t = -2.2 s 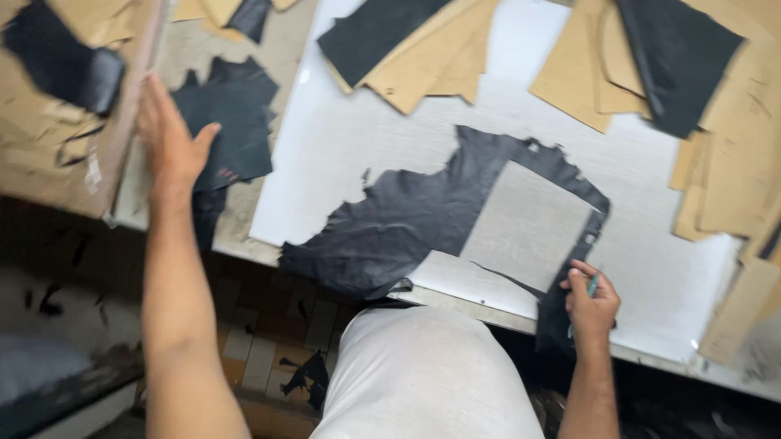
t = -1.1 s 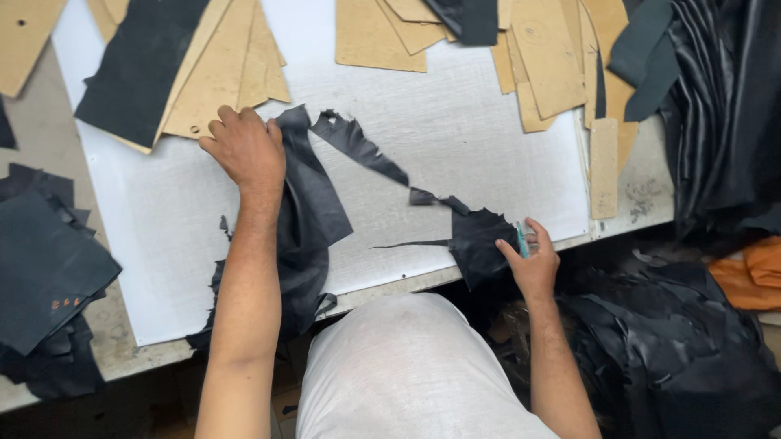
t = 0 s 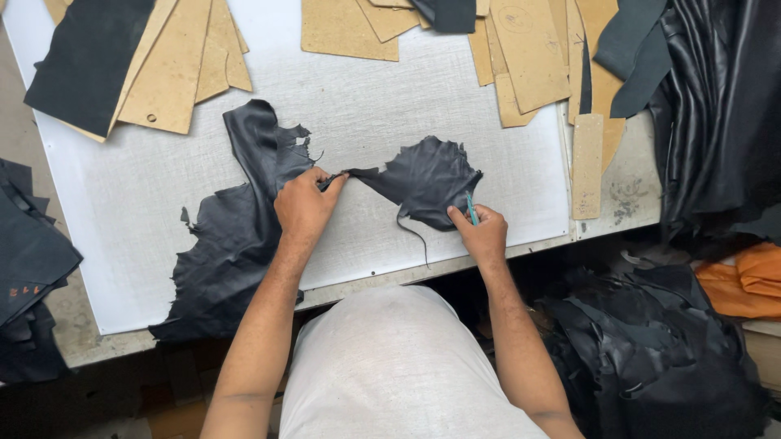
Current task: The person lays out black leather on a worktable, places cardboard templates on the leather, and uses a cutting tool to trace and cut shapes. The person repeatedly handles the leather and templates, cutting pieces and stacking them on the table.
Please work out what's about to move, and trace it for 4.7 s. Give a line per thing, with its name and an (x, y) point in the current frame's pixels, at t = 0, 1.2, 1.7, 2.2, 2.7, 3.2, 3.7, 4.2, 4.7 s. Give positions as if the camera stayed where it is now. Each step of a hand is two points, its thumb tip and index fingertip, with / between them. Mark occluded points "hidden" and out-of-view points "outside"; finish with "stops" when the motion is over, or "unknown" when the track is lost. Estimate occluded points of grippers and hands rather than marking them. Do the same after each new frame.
large ragged black leather piece: (242, 232) (251, 242) (309, 206) (307, 198) (328, 271) (340, 161) (348, 188) (357, 187) (358, 175)
teal cutting knife: (471, 209) (644, 240) (476, 188) (406, 148) (533, 192) (489, 163) (510, 161) (520, 157) (551, 156)
left hand: (346, 181)/(330, 187) (275, 141)/(246, 118) (309, 156)/(284, 111) (248, 247)/(233, 248) (190, 285)/(174, 261) (294, 252)/(269, 253) (291, 248)/(281, 250) (361, 209)/(320, 157) (412, 229)/(401, 179)
right hand: (450, 210)/(464, 229) (622, 237)/(633, 234) (450, 184)/(452, 171) (399, 150)/(399, 139) (505, 209)/(496, 199) (464, 170)/(473, 153) (483, 167)/(495, 158) (496, 158)/(511, 166) (522, 156)/(526, 153)

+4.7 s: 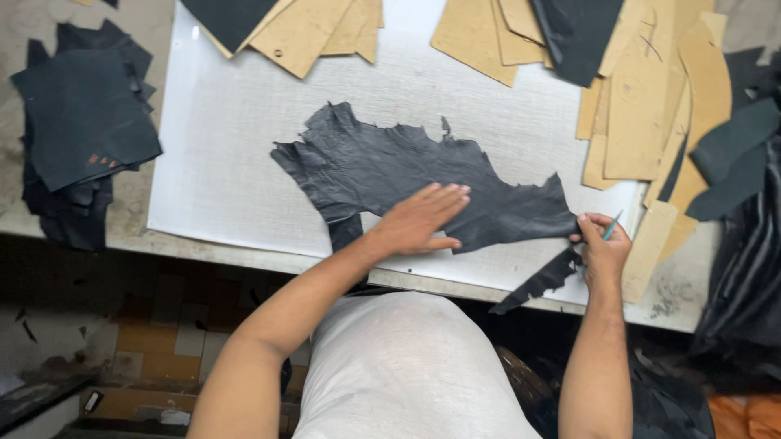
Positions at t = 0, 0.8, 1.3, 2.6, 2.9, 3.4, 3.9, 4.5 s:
teal cutting knife: (610, 228) (526, 227) (529, 228) (503, 231) (516, 201) (567, 127) (651, 176) (554, 155)
rectangular cardboard template: hidden hidden hidden hidden outside outside (520, 42) (520, 42)
rounded template with folded black leather: (574, 32) (574, 32) (574, 32) outside (542, 17) (520, 54) (679, 57) (558, 57)
stack of cardboard templates: (478, 39) (478, 39) (478, 39) outside (485, 56) (461, 105) (471, 51) (463, 59)
left hand: (458, 245)/(464, 195) (344, 241)/(351, 163) (293, 63)/(284, 27) outside (482, 6)/(472, 14) (438, 61)/(413, 42) (436, 66)/(421, 32) (438, 66)/(420, 29)
right hand: (582, 218)/(586, 217) (513, 212)/(515, 202) (516, 219)/(516, 212) (492, 224)/(492, 214) (520, 187)/(522, 168) (558, 112)/(570, 117) (668, 143)/(676, 141) (559, 118)/(575, 118)

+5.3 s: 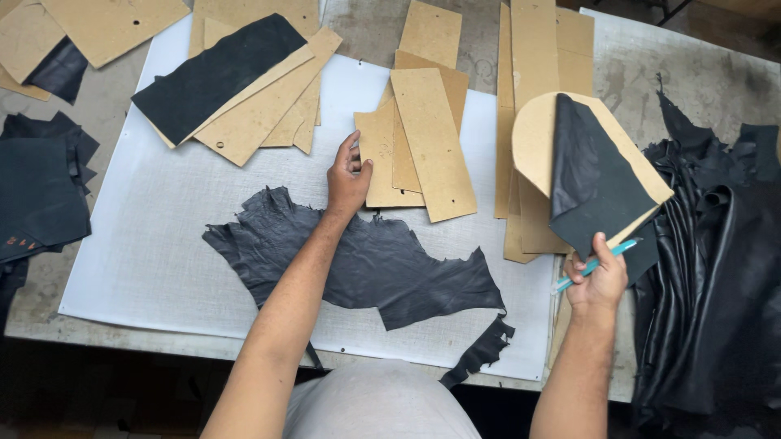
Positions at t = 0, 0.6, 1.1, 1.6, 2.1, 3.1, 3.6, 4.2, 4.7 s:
teal cutting knife: (596, 265) (561, 309) (530, 310) (427, 256) (469, 255) (496, 250) (495, 246) (496, 241) (324, 217)
rectangular cardboard template: (433, 144) (438, 136) (414, 94) (336, 85) (425, 178) (480, 171) (477, 170) (474, 169) (460, 164)
rounded template with folded black leather: (588, 177) (578, 216) (547, 223) (424, 112) stops
long template with black leather strip: (221, 78) (221, 78) (221, 78) (221, 78) (221, 78) (223, 71) (174, 19) (271, 104) (293, 116)
long notched cardboard template: (266, 107) (266, 107) (266, 107) (266, 107) (266, 107) (266, 107) (266, 107) (255, 71) (253, 73)
stack of cardboard templates: (390, 152) (367, 171) stops
left hand: (370, 161)/(357, 128) (441, 193)/(415, 147) (392, 164)/(393, 133) (310, 160)/(309, 157) (389, 271)/(393, 243) (219, 165)/(193, 88) (191, 113)/(162, 32) (244, 156)/(221, 131) (275, 177)/(272, 161)
right hand: (599, 236)/(597, 237) (577, 281)/(576, 277) (540, 283)/(538, 283) (423, 206)/(407, 206) (452, 231)/(455, 216) (487, 231)/(504, 219) (484, 231)/(500, 221) (483, 229)/(499, 219) (312, 184)/(315, 191)

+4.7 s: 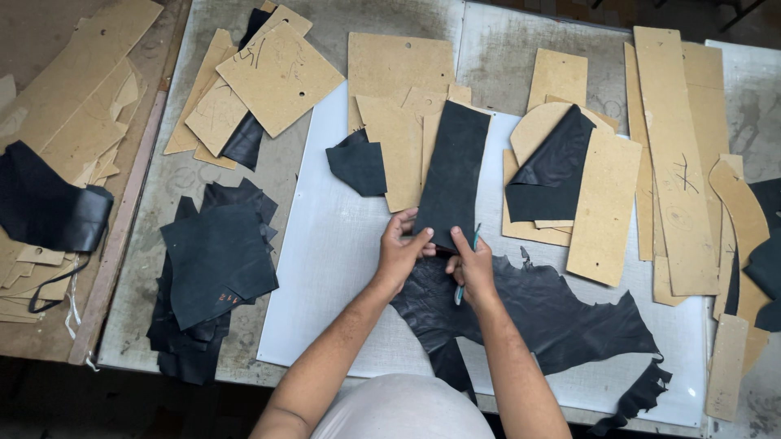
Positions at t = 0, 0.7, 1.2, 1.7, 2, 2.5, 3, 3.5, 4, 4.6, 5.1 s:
teal cutting knife: (467, 262) (546, 305) (533, 308) (545, 317) (545, 317) (573, 338) (542, 287) (566, 295) (529, 271) (528, 265) (609, 270)
long template with black leather strip: (454, 173) (524, 217) (518, 220) (561, 222) (551, 223) (593, 225) (522, 200) (550, 200) (504, 205) (512, 175) (461, 180)
long notched cardboard template: (430, 140) (494, 188) (494, 188) (494, 188) (494, 188) (494, 188) (494, 188) (494, 188) (480, 203) (466, 218) (426, 181)
dark notched leather panel: (358, 165) (318, 150) (298, 111) (425, 186) (439, 213) (519, 187) (496, 170) (495, 190) (495, 190) (480, 169) (433, 166)
wide angular cardboard template: (400, 144) (400, 144) (400, 144) (400, 144) (400, 144) (400, 144) (400, 144) (400, 144) (418, 154) (417, 132) (396, 156)
left hand: (423, 226)/(414, 210) (271, 157)/(273, 148) (250, 98)/(257, 82) (443, 216)/(446, 208) (395, 185)/(379, 160) (513, 144)/(516, 118) (485, 252)/(491, 219) (476, 238)/(467, 235) (417, 225)/(409, 190) (389, 181)/(379, 152) (384, 209)/(391, 191)
right hand: (457, 232)/(454, 236) (528, 276)/(531, 270) (518, 282)/(539, 266) (542, 289)/(555, 276) (543, 289)/(552, 276) (570, 305)/(582, 289) (531, 258)/(538, 244) (557, 265)/(563, 248) (504, 274)/(541, 259) (508, 236)/(513, 221) (570, 266)/(625, 261)

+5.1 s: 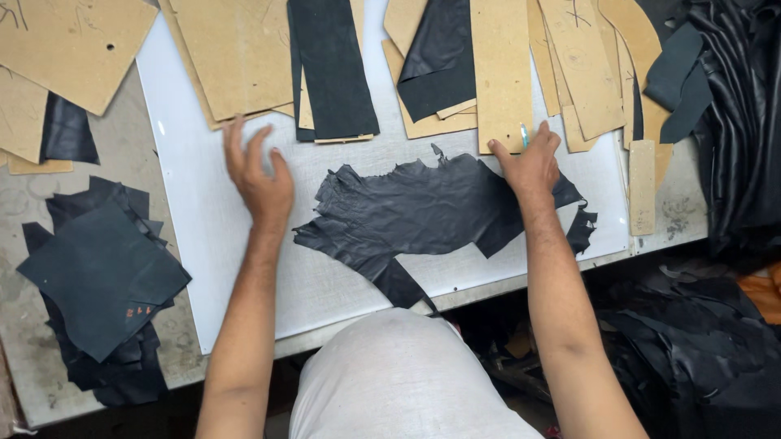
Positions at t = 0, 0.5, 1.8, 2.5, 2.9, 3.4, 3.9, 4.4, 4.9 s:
teal cutting knife: (525, 138) (615, 148) (517, 227) (524, 231) (529, 226) (421, 186) (351, 169) (362, 177) (520, 178)
rectangular cardboard template: (503, 73) (576, 88) (412, 212) (418, 212) (421, 210) (410, 215) (435, 219) (417, 214) (420, 213)
left hand: (278, 154)/(275, 132) (407, 230)/(367, 189) (364, 252)/(336, 218) (359, 250)/(345, 220) (365, 249)/(352, 220) (417, 238)/(401, 215) (428, 235)/(405, 215) (428, 239)/(403, 217) (423, 245)/(395, 221)
right hand: (489, 147)/(537, 123) (584, 134)/(585, 130) (493, 225)/(494, 209) (497, 229)/(498, 217) (502, 228)/(503, 218) (430, 195)/(416, 181) (363, 215)/(347, 223) (364, 183)/(352, 177) (521, 180)/(507, 173)

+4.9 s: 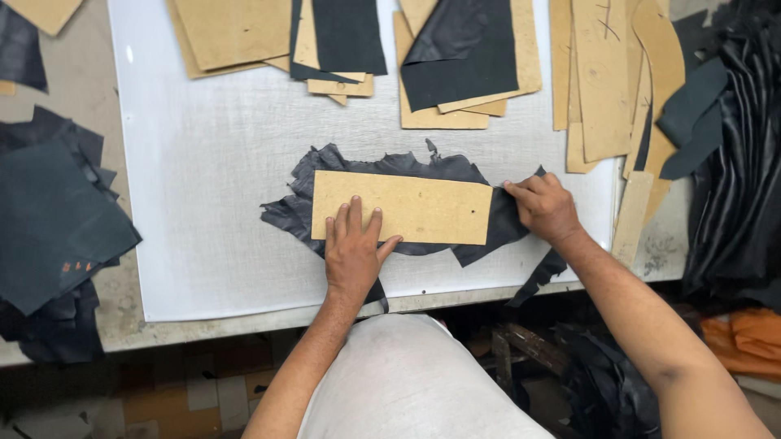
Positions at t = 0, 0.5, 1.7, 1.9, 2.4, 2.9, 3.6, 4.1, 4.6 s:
large ragged black leather piece: (409, 167) (409, 167) (409, 167) (409, 167) (374, 254) (517, 335) hidden hidden hidden
teal cutting knife: (512, 189) (495, 202) (463, 242) (457, 249) (517, 272) (512, 350) (629, 297) (644, 192) (648, 192)
rectangular cardboard template: (403, 209) (397, 206) (417, 208) (409, 208) (403, 210) (403, 210) (356, 46) (321, 30) hidden
left hand: (400, 241)/(376, 211) (394, 241)/(379, 191) (359, 202)/(398, 184) (356, 200)/(399, 185) (305, 249)/(287, 237) (399, 236)/(391, 188) (298, 65)/(293, 53) (345, 87)/(334, 70) (311, 123)/(278, 102)
right hand: (513, 191)/(500, 181) (487, 204)/(492, 196) (339, 247)/(324, 233) (409, 246)/(393, 236) (489, 265)/(497, 243) (483, 329)/(473, 325) (607, 302)/(620, 300) (579, 189)/(617, 166) (486, 280)/(497, 263)

